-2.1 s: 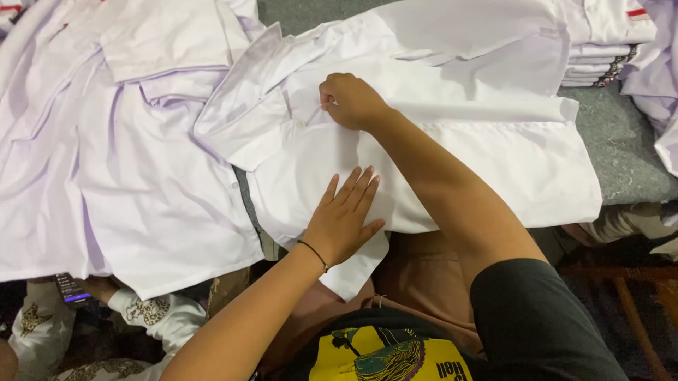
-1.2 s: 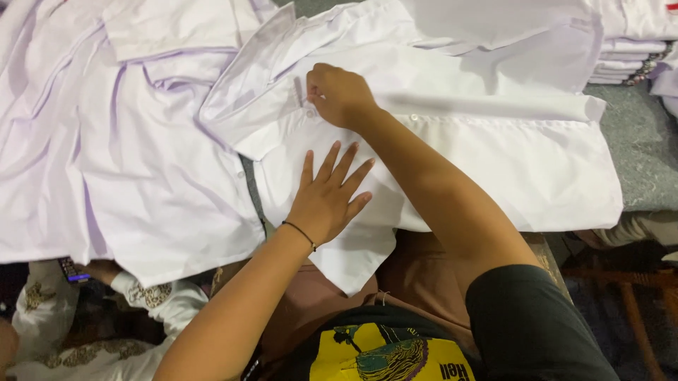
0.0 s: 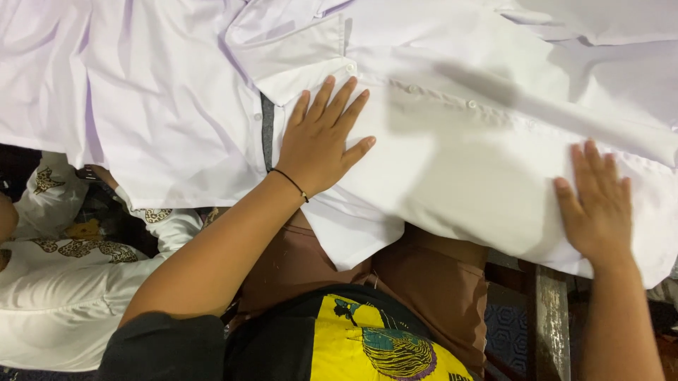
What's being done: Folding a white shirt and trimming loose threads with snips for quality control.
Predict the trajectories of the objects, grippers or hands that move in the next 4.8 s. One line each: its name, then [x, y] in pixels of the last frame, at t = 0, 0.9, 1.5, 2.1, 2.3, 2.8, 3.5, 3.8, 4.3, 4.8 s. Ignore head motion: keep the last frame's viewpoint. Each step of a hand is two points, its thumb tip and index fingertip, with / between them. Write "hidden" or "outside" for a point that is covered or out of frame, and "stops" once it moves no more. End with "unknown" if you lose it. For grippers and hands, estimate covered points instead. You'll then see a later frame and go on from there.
left hand: [371, 139]/[363, 92] [435, 159]/[450, 117] [381, 135]/[382, 91] [378, 132]/[378, 88] [379, 132]/[378, 89] [412, 153]/[410, 110] unknown
right hand: [560, 176]/[576, 142] [439, 176]/[450, 131] [556, 175]/[573, 145] [624, 193]/[626, 175] [650, 200]/[658, 180] [486, 172]/[506, 138] [578, 175]/[598, 146] [625, 182]/[649, 163] outside [492, 178]/[522, 137]

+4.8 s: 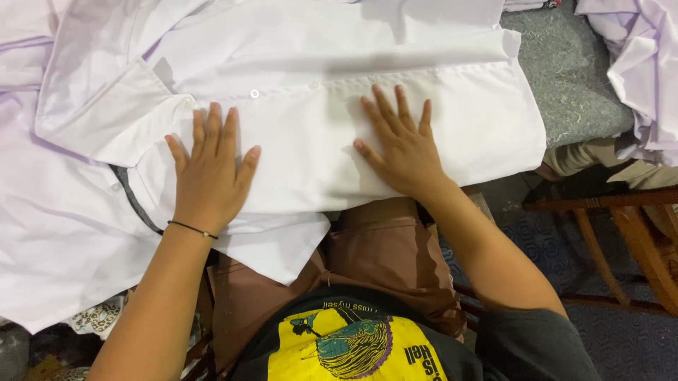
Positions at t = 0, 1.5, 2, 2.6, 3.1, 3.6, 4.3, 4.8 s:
left hand: [255, 148]/[231, 110] [185, 154]/[169, 113] [126, 158]/[123, 146] [137, 179]/[140, 173] [222, 156]/[214, 129] [262, 162]/[237, 122] [236, 150]/[203, 114] [230, 159]/[198, 115]
right hand: [356, 143]/[364, 95] [462, 93]/[487, 65] [461, 94]/[485, 68] [459, 94]/[484, 69] [438, 99]/[457, 73] [376, 128]/[384, 91] [422, 115]/[428, 79] [468, 99]/[475, 72]

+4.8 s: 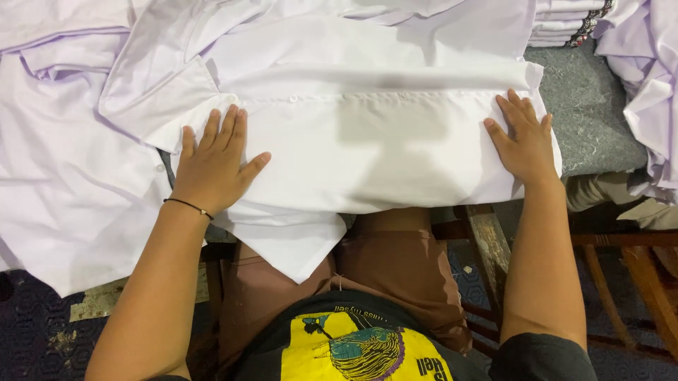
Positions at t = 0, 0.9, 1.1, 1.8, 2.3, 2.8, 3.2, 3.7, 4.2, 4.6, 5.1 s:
white short-sleeved collared shirt: [344, 101] [344, 101] [344, 101] [347, 99] [345, 76] [343, 71] [344, 66] [338, 67] [345, 58] stops
left hand: [266, 154]/[241, 111] [246, 162]/[233, 121] [181, 153]/[157, 127] [205, 121]/[190, 104] [176, 74]/[163, 65] [184, 84]/[173, 79] [187, 118]/[154, 103] [191, 131]/[178, 98] [205, 121]/[214, 106] [317, 129]/[316, 103] [307, 139]/[294, 102]
right hand: [490, 122]/[498, 98] [482, 118]/[494, 89] [527, 103]/[543, 85] [531, 84]/[533, 95] [535, 51]/[546, 64] [518, 52]/[534, 61] [534, 75]/[543, 93] [532, 82]/[542, 96] [499, 94]/[510, 73] [318, 152]/[319, 115] [442, 133]/[455, 97]

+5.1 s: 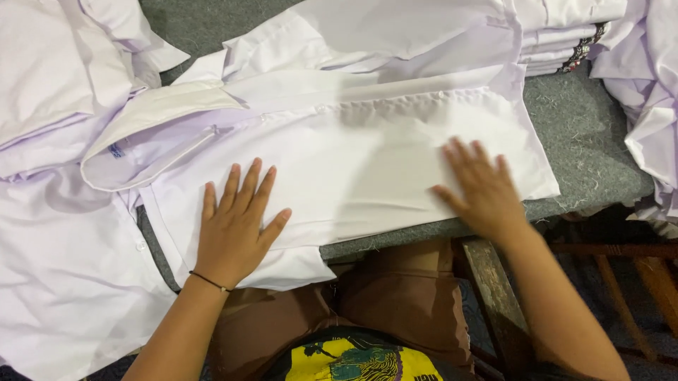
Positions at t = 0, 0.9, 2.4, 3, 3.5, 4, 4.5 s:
left hand: [288, 213]/[273, 172] [319, 248]/[325, 249] [317, 224]/[312, 181] [242, 188]/[216, 151] [234, 195]/[213, 156] [200, 254]/[183, 214] [174, 280]/[126, 254]
right hand: [430, 189]/[442, 148] [502, 156]/[519, 130] [482, 178]/[491, 141] [423, 199]/[422, 156] [470, 170]/[476, 136] [511, 170]/[520, 154] [456, 173]/[458, 158]

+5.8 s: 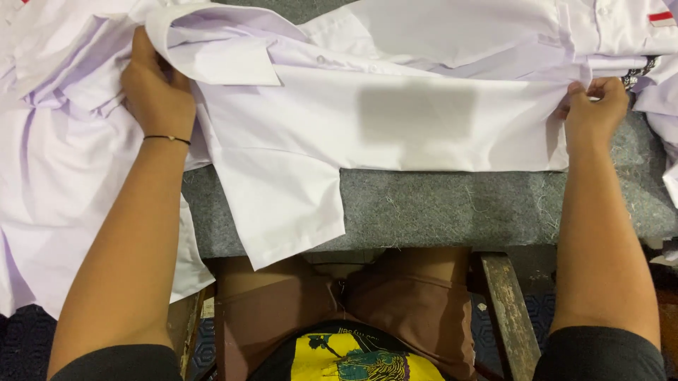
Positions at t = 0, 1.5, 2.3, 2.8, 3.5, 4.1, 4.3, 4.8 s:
left hand: [174, 63]/[168, 48] [253, 178]/[248, 142] [251, 256]/[276, 229] [291, 224]/[294, 185] [338, 321]/[360, 273] [348, 243]/[337, 191] [358, 284]/[365, 237] [297, 255]/[337, 205]
right hand: [576, 84]/[588, 91] [315, 209]/[305, 178] [341, 241]/[329, 232] [343, 248]/[335, 238] [352, 234]/[344, 229] [372, 186]/[356, 182] [373, 184]/[357, 182] [377, 179]/[368, 175]

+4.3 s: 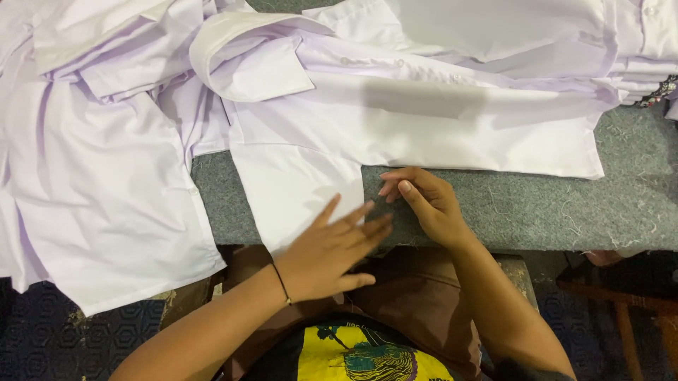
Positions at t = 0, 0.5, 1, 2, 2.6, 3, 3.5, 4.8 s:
white short-sleeved collared shirt: [394, 89] [394, 89] [396, 85] [393, 137] [394, 133] [394, 133] [392, 156] [401, 169]
left hand: [380, 282]/[387, 234] [316, 248]/[361, 199] [280, 232]/[309, 214] [265, 341]/[289, 342] [234, 220]/[212, 202] [227, 227]/[210, 199] [216, 264]/[197, 252] [291, 108]/[283, 55]
right hand: [401, 180]/[383, 177] [405, 176]/[395, 171] [497, 172]/[487, 148] [546, 278]/[534, 274] [605, 227]/[622, 240] [602, 245]/[617, 240] [597, 280]/[618, 283] [620, 57]/[643, 45]

